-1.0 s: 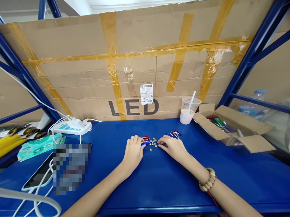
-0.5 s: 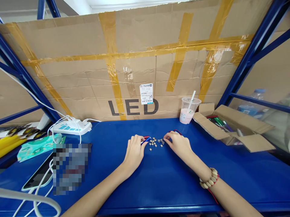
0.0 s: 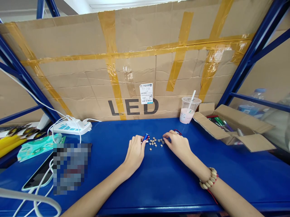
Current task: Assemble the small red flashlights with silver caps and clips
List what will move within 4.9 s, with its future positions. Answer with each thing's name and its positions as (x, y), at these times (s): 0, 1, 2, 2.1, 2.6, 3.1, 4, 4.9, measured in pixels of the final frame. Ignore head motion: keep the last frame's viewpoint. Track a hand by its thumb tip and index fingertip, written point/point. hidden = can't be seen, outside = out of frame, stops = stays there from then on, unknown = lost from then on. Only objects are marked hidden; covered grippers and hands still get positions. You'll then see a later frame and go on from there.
small blue flashlight body: (145, 138) (146, 141) (146, 144) (145, 146) (147, 145) (147, 145) (145, 142) (147, 145)
silver button battery: (150, 149) (150, 149) (153, 150) (153, 150) (155, 136) (152, 140) hidden hidden
silver button battery: hidden hidden hidden hidden hidden hidden (153, 148) (154, 138)
left hand: (143, 140)/(145, 142) (146, 141)/(145, 146) (148, 143)/(148, 145) (148, 143)/(148, 145) (151, 145)/(152, 141) (151, 145)/(151, 142) (148, 142)/(148, 140) (150, 145)/(151, 141)
right hand: (165, 138)/(164, 138) (163, 139)/(159, 139) (153, 152)/(153, 151) (152, 152)/(153, 151) (157, 137)/(155, 136) (156, 139)/(154, 139) (154, 148)/(154, 148) (156, 138)/(155, 137)

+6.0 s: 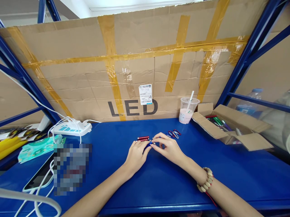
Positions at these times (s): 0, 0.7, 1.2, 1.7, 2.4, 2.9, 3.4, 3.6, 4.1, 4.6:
right hand: (152, 145)/(151, 144) (152, 145)/(153, 146) (152, 146)/(153, 146) (152, 146)/(151, 146) (154, 145)/(153, 145) (157, 144)/(156, 142) (159, 146)/(158, 145) (159, 146)/(159, 144) (157, 148)/(158, 149) (156, 151)/(158, 150)

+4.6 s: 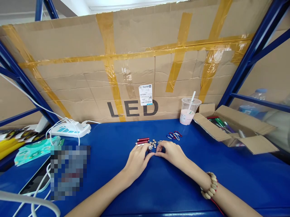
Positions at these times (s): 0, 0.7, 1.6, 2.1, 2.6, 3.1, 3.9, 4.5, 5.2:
silver button battery: (156, 153) (152, 145) hidden hidden hidden hidden hidden hidden hidden
left hand: (153, 152)/(151, 148) (153, 153)/(153, 147) (152, 153)/(153, 149) (151, 152)/(153, 148) (148, 148)/(148, 147) (151, 150)/(151, 150) (151, 151)/(152, 150) (149, 150)/(152, 149) (152, 153)/(152, 151)
right hand: (156, 153)/(158, 153) (154, 146)/(151, 145) (151, 150)/(152, 151) (152, 149)/(151, 149) (156, 149)/(154, 149) (156, 151)/(150, 145) (157, 152)/(151, 147) (156, 152)/(151, 147) (156, 152)/(150, 143)

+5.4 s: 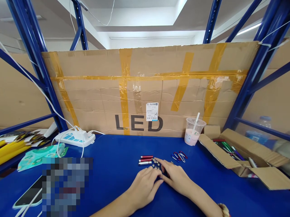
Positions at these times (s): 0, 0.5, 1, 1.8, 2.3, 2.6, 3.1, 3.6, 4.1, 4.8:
small blue flashlight body: (158, 177) (160, 178) (146, 160) (149, 164) (151, 166) (147, 164) (146, 161) (148, 161) (155, 167) (156, 174)
silver end cap with ring: hidden hidden hidden hidden hidden hidden (163, 162) (163, 163) (159, 165) (160, 174)
left hand: (161, 179)/(162, 179) (161, 180)/(164, 179) (148, 161)/(147, 160) (152, 165)/(152, 163) (155, 168)/(158, 163) (152, 163)/(153, 159) (148, 159)/(150, 157) (148, 160)/(150, 158) (155, 169)/(160, 164) (157, 175)/(162, 174)
right hand: (160, 173)/(154, 159) (161, 171)/(153, 160) (159, 172)/(156, 171) (160, 172)/(159, 173) (160, 167)/(154, 165) (161, 163)/(155, 158) (165, 161)/(163, 162) (165, 160)/(163, 161) (160, 166)/(159, 166) (160, 173)/(160, 175)

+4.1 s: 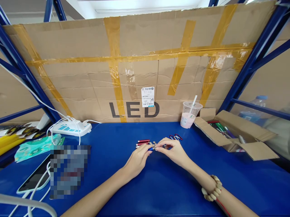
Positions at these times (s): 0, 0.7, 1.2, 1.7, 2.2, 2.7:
small blue flashlight body: (150, 149) (152, 155) (153, 155) (152, 152) (153, 155) (153, 155)
silver end cap with ring: (155, 147) (155, 154) (156, 154) (155, 151) (156, 155) (155, 155)
left hand: (150, 151)/(155, 146) (152, 156)/(157, 155) (154, 156)/(159, 153) (151, 153)/(156, 149) (152, 156)/(157, 155) (152, 155)/(159, 152)
right hand: (155, 148)/(155, 148) (155, 154)/(156, 156) (156, 154)/(157, 155) (155, 150)/(156, 151) (155, 155)/(157, 161) (154, 154)/(158, 163)

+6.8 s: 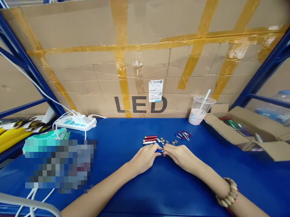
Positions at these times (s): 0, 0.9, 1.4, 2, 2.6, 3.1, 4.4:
small blue flashlight body: (159, 151) (161, 152) (155, 146) (159, 147) (161, 150) stops
silver end cap with ring: (163, 151) (164, 152) (164, 144) (164, 146) (165, 149) stops
left hand: (160, 153)/(162, 153) (160, 153)/(166, 152) (158, 146)/(161, 144) (160, 148)/(164, 146) (161, 151)/(166, 148) stops
right hand: (164, 150)/(165, 156) (162, 149)/(167, 162) (166, 145)/(164, 143) (166, 149)/(163, 146) (167, 150)/(166, 148) stops

